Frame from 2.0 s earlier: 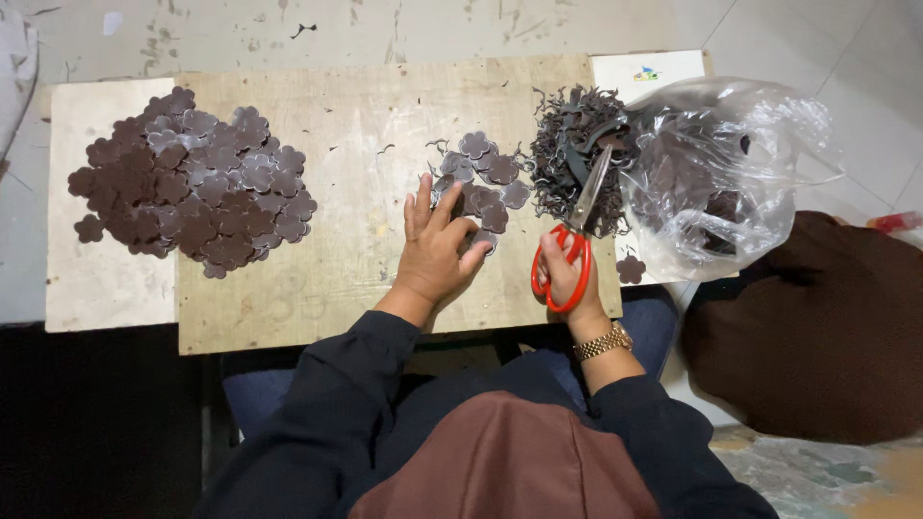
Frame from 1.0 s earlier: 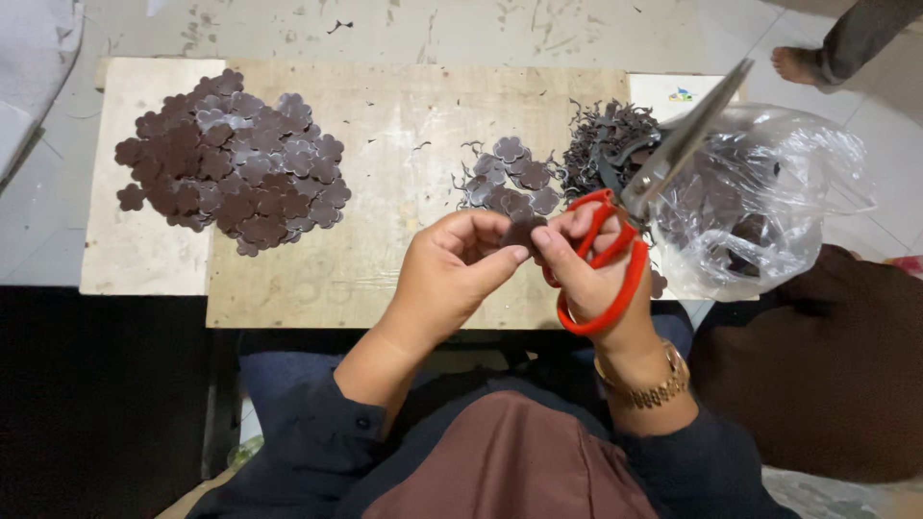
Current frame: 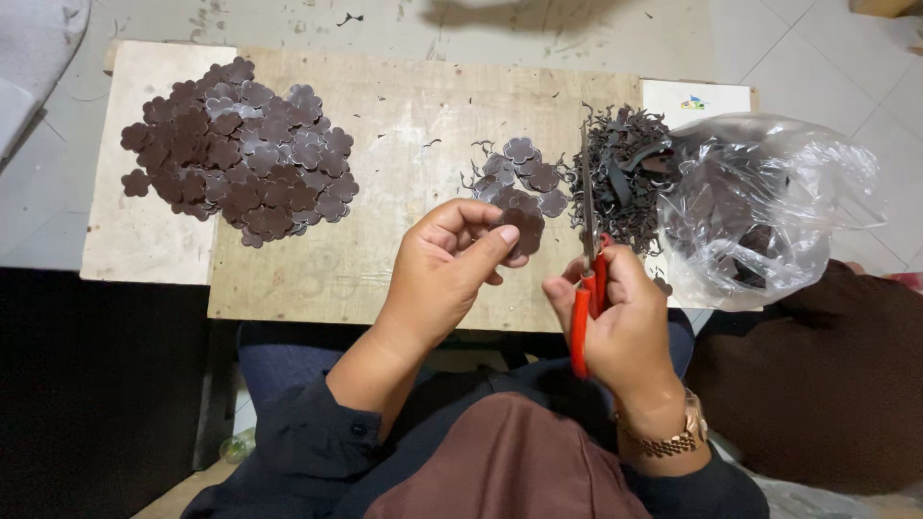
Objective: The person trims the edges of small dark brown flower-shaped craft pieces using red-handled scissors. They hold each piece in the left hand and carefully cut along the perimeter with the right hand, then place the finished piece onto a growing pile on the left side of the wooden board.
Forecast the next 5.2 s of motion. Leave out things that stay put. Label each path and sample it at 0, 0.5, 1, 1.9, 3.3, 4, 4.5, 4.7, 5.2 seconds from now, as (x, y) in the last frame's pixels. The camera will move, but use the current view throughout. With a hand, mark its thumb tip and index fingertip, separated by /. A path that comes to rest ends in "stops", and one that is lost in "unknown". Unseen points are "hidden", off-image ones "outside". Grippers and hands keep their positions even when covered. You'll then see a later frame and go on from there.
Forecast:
red-handled scissors: (591, 262) (550, 273) (530, 281) (532, 285) (525, 290) stops
dark brown flower-shaped piece: (519, 229) (509, 215) (510, 219) (503, 233) (499, 236) (502, 237) (495, 234) stops
left hand: (506, 234)/(504, 221) (492, 224)/(489, 206) (500, 229)/(496, 214) (502, 244)/(496, 226) (505, 249)/(495, 226) (504, 247)/(495, 225) (499, 244)/(489, 223) (497, 245)/(484, 221) (493, 245)/(476, 219)
right hand: (548, 284)/(572, 266) (536, 314)/(515, 288) (531, 322)/(500, 303) (558, 336)/(503, 314) (558, 338)/(509, 340) (559, 350)/(495, 323) (560, 341)/(515, 342) (561, 346)/(520, 345) (551, 338)/(515, 342)

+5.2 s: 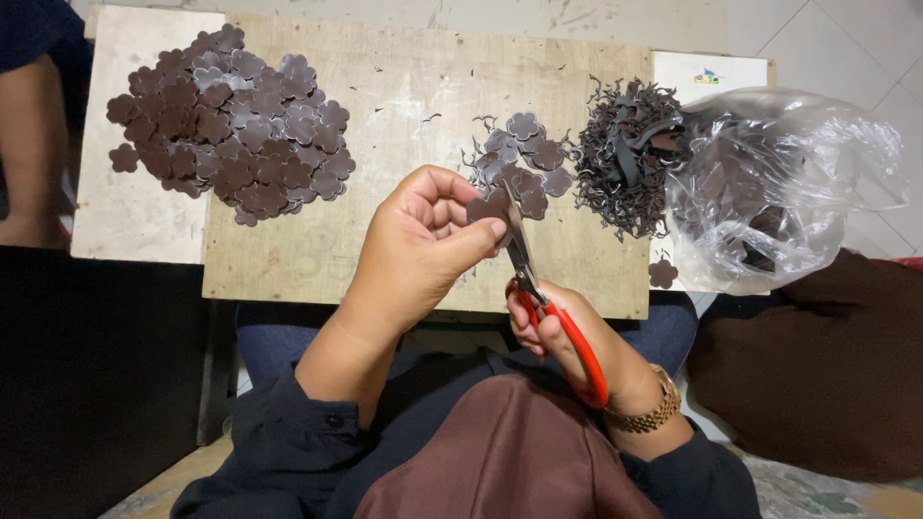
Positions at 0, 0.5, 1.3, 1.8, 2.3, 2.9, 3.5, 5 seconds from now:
red-handled scissors: (525, 274) (526, 273) (528, 273) (534, 280) (537, 278) (541, 273) (542, 271) (544, 250)
dark brown flower-shaped piece: (490, 215) (496, 219) (501, 224) (517, 238) (520, 232) (529, 240) (532, 236) (480, 220)
left hand: (494, 225)/(477, 198) (503, 231)/(484, 207) (506, 231)/(494, 219) (516, 243)/(509, 240) (516, 232)/(510, 225) (522, 238)/(513, 235) (522, 227)/(516, 220) (490, 222)/(489, 206)
right hand: (553, 322)/(516, 326) (557, 328)/(514, 322) (557, 332)/(510, 319) (572, 336)/(502, 322) (572, 332)/(495, 305) (566, 313)/(511, 308) (565, 310)/(511, 310) (522, 277)/(534, 263)

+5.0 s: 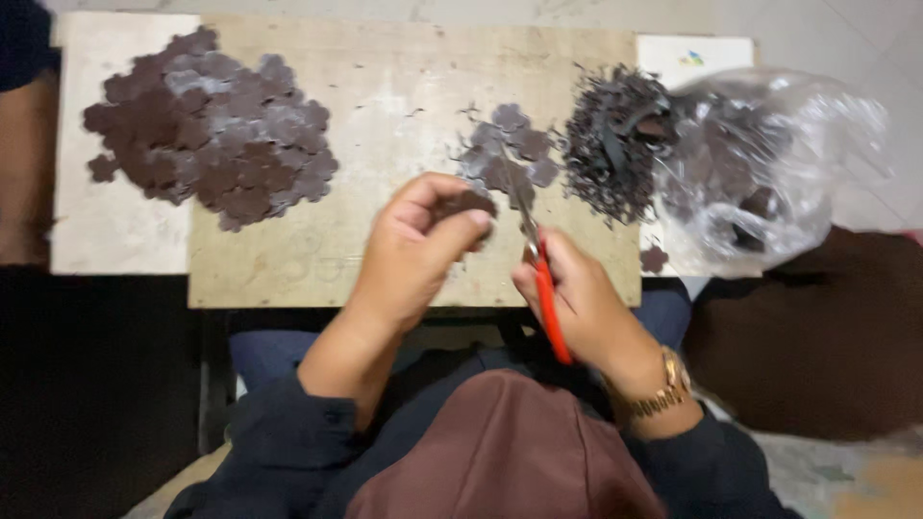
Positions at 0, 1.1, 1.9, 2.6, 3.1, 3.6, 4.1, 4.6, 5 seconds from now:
red-handled scissors: (534, 242) (509, 222) (530, 267) (528, 270) (533, 272) (531, 274) stops
dark brown flower-shaped piece: (467, 215) (464, 216) (495, 211) (496, 215) (497, 215) (497, 215) (498, 216) (501, 223) (505, 230)
left hand: (477, 216)/(476, 200) (467, 228)/(469, 210) (506, 226)/(493, 197) (506, 228)/(495, 204) (503, 232)/(488, 204) (502, 229)/(485, 204) (502, 230)/(488, 210) (507, 232)/(495, 224) (509, 241)/(499, 231)
right hand: (512, 271)/(524, 256) (499, 258)/(522, 242) (541, 303)/(504, 302) (545, 301)/(513, 319) (552, 308)/(525, 325) (548, 309)/(522, 325) (549, 306)/(522, 324) (550, 310)/(518, 324) (554, 318)/(510, 327)

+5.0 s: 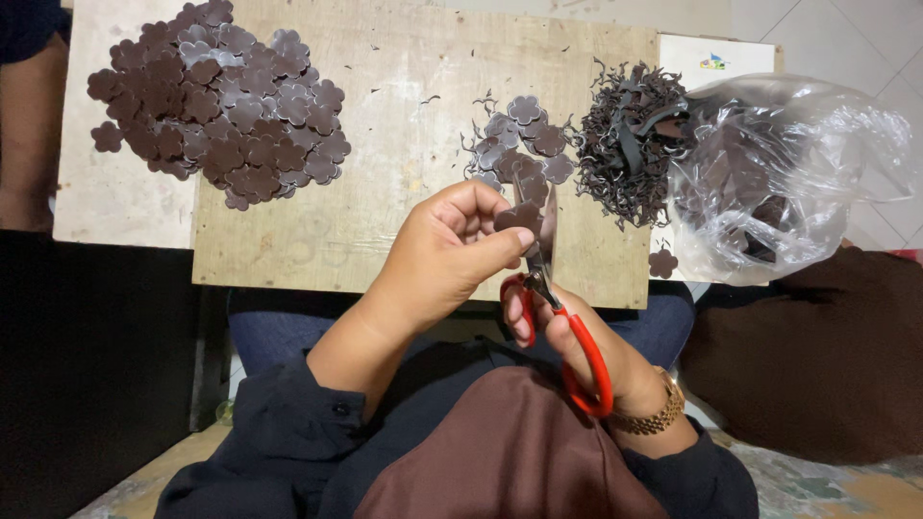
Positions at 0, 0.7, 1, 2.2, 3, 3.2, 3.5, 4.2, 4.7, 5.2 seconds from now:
red-handled scissors: (539, 277) (543, 276) (547, 278) (544, 275) (545, 270) (547, 267) (566, 251) (534, 274) stops
dark brown flower-shaped piece: (518, 225) (523, 229) (529, 238) (519, 227) (532, 228) (534, 225) (513, 216) (499, 215) stops
left hand: (521, 236)/(511, 225) (525, 235)/(518, 227) (529, 246)/(525, 243) (525, 234)/(522, 230) (537, 232)/(525, 236) (538, 230)/(527, 235) (519, 226)/(515, 216) (501, 222)/(501, 220) (506, 226)/(502, 219) (505, 224)/(503, 212)
right hand: (563, 316)/(515, 323) (572, 323)/(504, 299) (576, 324)/(506, 289) (568, 305)/(525, 322) (556, 298)/(520, 307) (552, 294)/(524, 308) (569, 278)/(534, 295) (549, 313)/(504, 306) (537, 311)/(500, 309) (545, 312)/(498, 310)

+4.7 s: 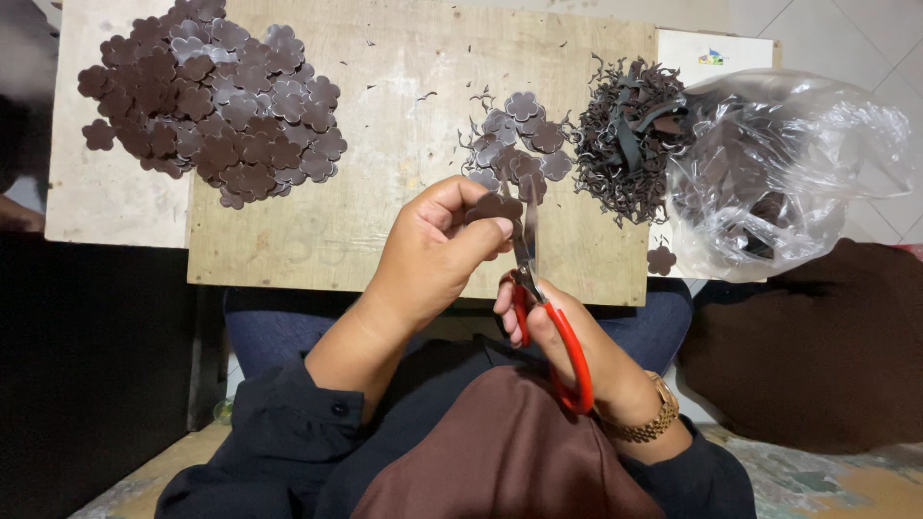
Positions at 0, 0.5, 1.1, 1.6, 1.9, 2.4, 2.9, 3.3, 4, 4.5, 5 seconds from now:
dark brown flower-shaped piece: (495, 213) (498, 211) (502, 209) (500, 211) (499, 210) (494, 210) (494, 208) (496, 218) (505, 228) (511, 227) (515, 230)
right hand: (536, 310)/(498, 307) (543, 311)/(496, 308) (538, 309)/(496, 306) (540, 307)/(502, 313) (548, 303)/(511, 322) (549, 305)/(521, 325) (544, 306)/(519, 325) (549, 308)/(518, 325) (548, 318)/(507, 316) (561, 317)/(506, 319) (563, 315)/(505, 317)

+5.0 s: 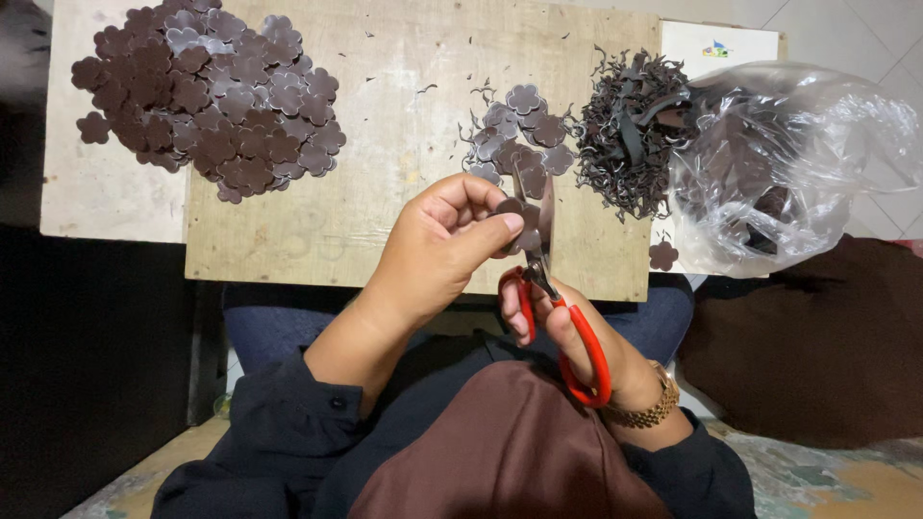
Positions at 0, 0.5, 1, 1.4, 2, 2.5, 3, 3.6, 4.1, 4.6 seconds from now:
red-handled scissors: (538, 271) (543, 270) (544, 268) (546, 263) (532, 266) (525, 267) stops
dark brown flower-shaped piece: (516, 225) (529, 232) (527, 227) (520, 218) (493, 210) (489, 201) (492, 206) (488, 208) (498, 212) (502, 209)
left hand: (513, 220)/(509, 213) (516, 232)/(509, 231) (517, 227)/(507, 224) (508, 226)/(502, 217) (501, 216)/(499, 204) (491, 206)/(497, 200) (497, 217)/(486, 193) (496, 219)/(479, 198) (499, 224)/(489, 205) (502, 222)/(494, 202)
right hand: (565, 312)/(506, 313) (567, 301)/(502, 288) (558, 294)/(524, 309) (560, 293)/(523, 306) (548, 298)/(503, 306) (538, 300)/(501, 307) (534, 306)/(495, 308) (537, 298)/(509, 319) (535, 302)/(500, 311) (535, 303)/(497, 310)

